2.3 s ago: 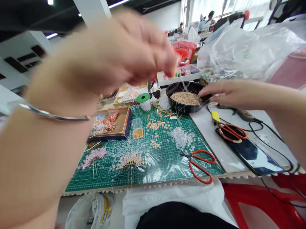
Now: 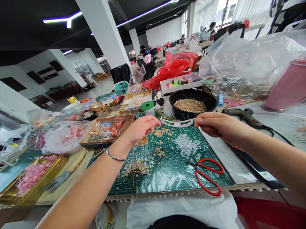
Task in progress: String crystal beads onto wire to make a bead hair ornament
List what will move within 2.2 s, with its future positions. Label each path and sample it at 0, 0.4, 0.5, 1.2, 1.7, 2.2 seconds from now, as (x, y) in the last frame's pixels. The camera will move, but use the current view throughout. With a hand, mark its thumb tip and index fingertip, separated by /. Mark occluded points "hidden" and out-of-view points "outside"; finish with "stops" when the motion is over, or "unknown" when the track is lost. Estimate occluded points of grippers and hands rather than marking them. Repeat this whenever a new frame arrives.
clear crystal bead strand: (177, 123) (178, 119) (177, 119) (180, 126) (185, 123) (185, 111)
left hand: (158, 121)/(159, 127) (159, 119)/(160, 124) (157, 116)/(159, 121) (173, 106)/(174, 113) (184, 111)/(184, 118) (184, 108)/(181, 115)
right hand: (195, 120)/(196, 128) (197, 117)/(199, 126) (195, 120)/(197, 129) (183, 141)/(182, 140) (186, 137)/(185, 135) (183, 115)/(183, 119)

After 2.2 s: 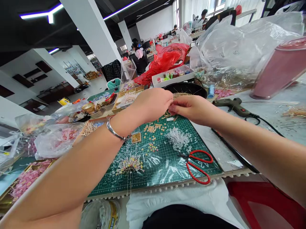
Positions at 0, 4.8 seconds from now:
clear crystal bead strand: (171, 106) (135, 209)
left hand: (170, 102)/(167, 110) (132, 196)/(132, 204)
right hand: (169, 110)/(170, 114) outside/(157, 227)

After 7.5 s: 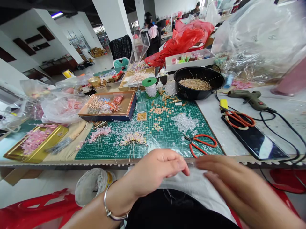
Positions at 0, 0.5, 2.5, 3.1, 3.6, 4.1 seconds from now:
clear crystal bead strand: (189, 173) (183, 177) hidden (187, 170) (187, 164) (188, 159)
left hand: (189, 163)/(191, 177) (184, 179)/(183, 199) (173, 176)/(183, 163) (182, 165)/(176, 173) (183, 161)/(177, 167) (186, 156)/(181, 162)
right hand: (203, 179)/(191, 170) (188, 181)/(184, 181) (179, 181)/(181, 194) (195, 170)/(195, 182) (203, 166)/(198, 169) (214, 182)/(202, 158)

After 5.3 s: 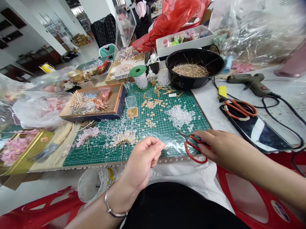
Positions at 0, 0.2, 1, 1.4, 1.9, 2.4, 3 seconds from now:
clear crystal bead strand: (165, 146) (164, 145) (163, 145) (163, 147) (170, 152) (163, 155) hidden
red-handled scissors: (194, 144) (193, 145) (191, 158) (189, 167) (196, 170) (202, 149) (204, 134)
left hand: (164, 144)/(160, 151) (163, 142)/(161, 148) (164, 143)/(164, 149) (165, 147)/(166, 135) (171, 152)/(174, 156) (160, 145)/(164, 154) (153, 158)/(159, 166)

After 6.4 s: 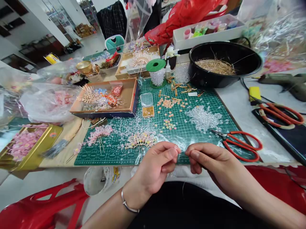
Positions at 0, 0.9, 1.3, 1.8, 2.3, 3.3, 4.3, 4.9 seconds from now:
clear crystal bead strand: (183, 153) (199, 159) (204, 168) (206, 171) (202, 157) (201, 165) (122, 180) hidden
left hand: (180, 151)/(177, 154) (196, 157)/(194, 165) (202, 167)/(200, 172) (206, 166)/(202, 176) (195, 149)/(195, 158) (198, 158)/(197, 168) (125, 175)/(122, 183) unknown
right hand: (190, 152)/(186, 158) (214, 164)/(201, 156) (210, 165)/(205, 167) (215, 167)/(212, 173) (215, 164)/(216, 165) (232, 165)/(238, 171) unknown

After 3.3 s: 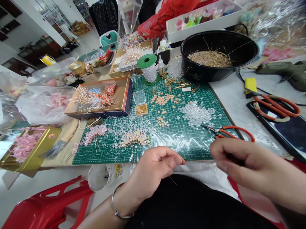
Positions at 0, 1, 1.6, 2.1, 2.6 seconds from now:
clear crystal bead strand: (185, 163) (118, 177) hidden hidden hidden
left hand: (182, 155)/(182, 165) (120, 172)/(118, 180) unknown

